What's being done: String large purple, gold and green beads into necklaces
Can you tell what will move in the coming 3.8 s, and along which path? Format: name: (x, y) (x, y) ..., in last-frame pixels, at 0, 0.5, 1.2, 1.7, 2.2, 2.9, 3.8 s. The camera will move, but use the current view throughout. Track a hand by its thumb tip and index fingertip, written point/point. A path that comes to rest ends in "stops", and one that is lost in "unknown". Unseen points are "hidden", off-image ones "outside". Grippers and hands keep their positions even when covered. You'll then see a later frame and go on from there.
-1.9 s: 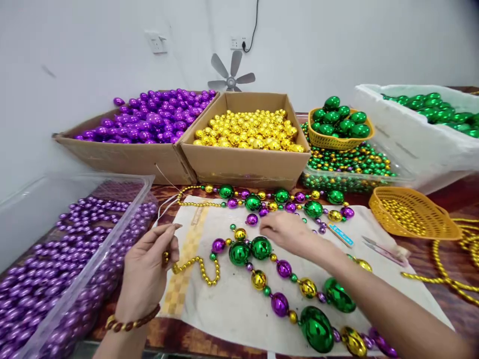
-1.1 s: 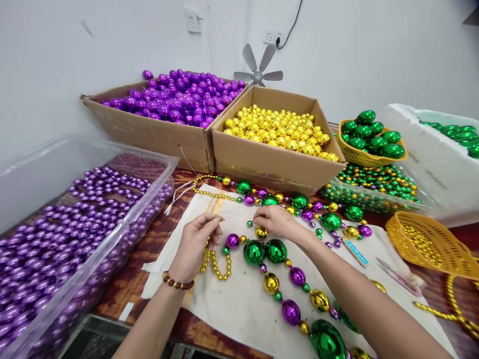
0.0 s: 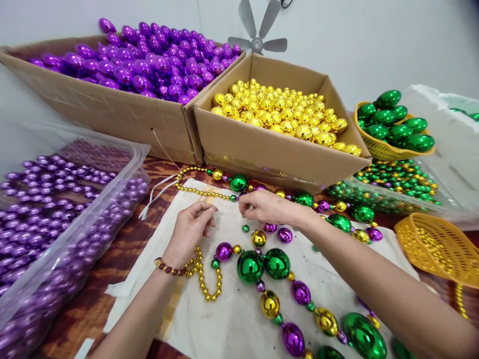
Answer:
purple, gold and green bead necklace: (271, 289) (272, 291) (277, 299) (277, 303) (278, 308) (272, 304) (273, 298)
left hand: (219, 209)/(217, 212) (226, 211)/(226, 212) (231, 222)/(232, 225) (227, 222)/(225, 232) (225, 225)/(223, 230) (224, 220)/(219, 230) (231, 217)/(233, 221)
right hand: (249, 215)/(246, 218) (238, 205)/(234, 208) (223, 168)/(220, 167) (239, 209)/(240, 218) (240, 242)/(241, 248) (232, 215)/(232, 221) (227, 226)/(225, 230)

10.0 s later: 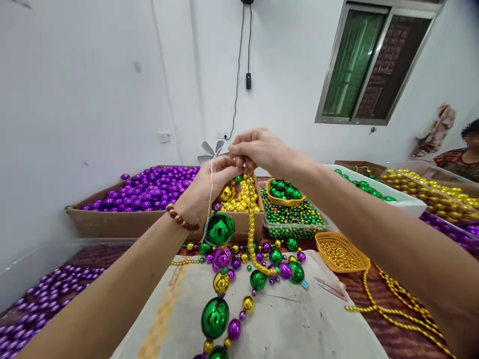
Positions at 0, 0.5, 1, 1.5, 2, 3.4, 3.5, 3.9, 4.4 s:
purple, gold and green bead necklace: (232, 269) (225, 298) (223, 302) (228, 306) (230, 301) (231, 301) (231, 301) (230, 301) (227, 305)
left hand: (249, 168)/(246, 170) (230, 224)/(224, 229) (232, 233)/(225, 236) (237, 248)/(232, 250) (238, 265)/(235, 270) (236, 264)/(233, 267) (237, 267)/(233, 269) (235, 274)/(230, 275) (226, 272)/(226, 275)
right hand: (229, 151)/(234, 160) (243, 200)/(242, 206) (233, 264)/(225, 264) (236, 268)/(230, 268) (239, 256)/(238, 266) (245, 267)/(241, 273) (245, 273)/(241, 279) (243, 268)/(235, 272) (230, 271)/(227, 275)

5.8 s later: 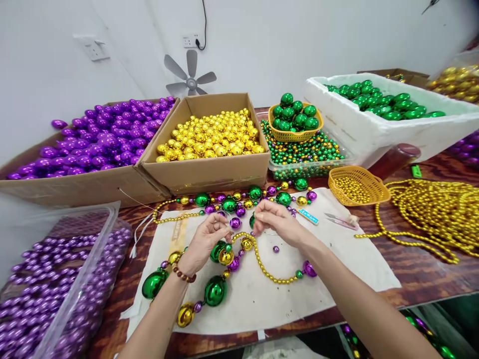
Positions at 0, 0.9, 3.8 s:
pink thread snips: (341, 221) (341, 221) (327, 210)
left hand: (231, 227)/(228, 225) (224, 232)/(219, 234) (229, 222)/(223, 224)
right hand: (257, 213)/(259, 217) (236, 233)/(233, 240) (329, 214)/(323, 205)

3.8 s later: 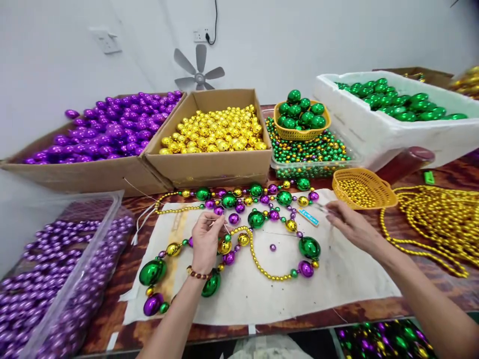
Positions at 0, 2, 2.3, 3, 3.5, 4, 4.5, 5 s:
pink thread snips: (326, 211) (333, 245) (338, 252) stops
blue lighter: (308, 217) (308, 217) (302, 214) (314, 209) (262, 208) (243, 202) (231, 199) (222, 191)
left hand: (226, 217)/(220, 219) (230, 293)/(223, 292) (200, 290)/(197, 287) unknown
right hand: (329, 216)/(324, 207) (326, 231)/(323, 230) (307, 217)/(308, 215) (313, 214)/(312, 212) (262, 210)/(260, 212) (243, 201)/(244, 214) (226, 205)/(227, 203) (218, 200)/(218, 193)

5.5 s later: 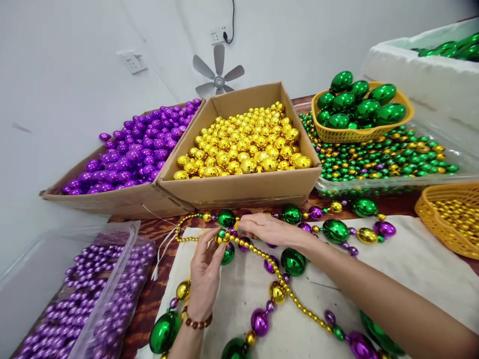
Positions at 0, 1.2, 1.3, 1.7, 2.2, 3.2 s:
purple, gold and green bead necklace: (260, 314) (261, 317) (262, 316) (262, 316) (262, 317) (276, 298)
blue lighter: (239, 225) (240, 223) (240, 223) (245, 222) (244, 221) (425, 254)
left hand: (224, 245)/(220, 230) (232, 245)/(230, 229) (234, 244)/(232, 229) (237, 241)/(235, 225) (238, 241)/(235, 226) (228, 253)/(225, 231)
right hand: (239, 224)/(243, 237) (237, 220)/(249, 230) (238, 221)/(249, 229) (242, 215)/(253, 228) (243, 216)/(254, 227) (437, 260)/(425, 251)

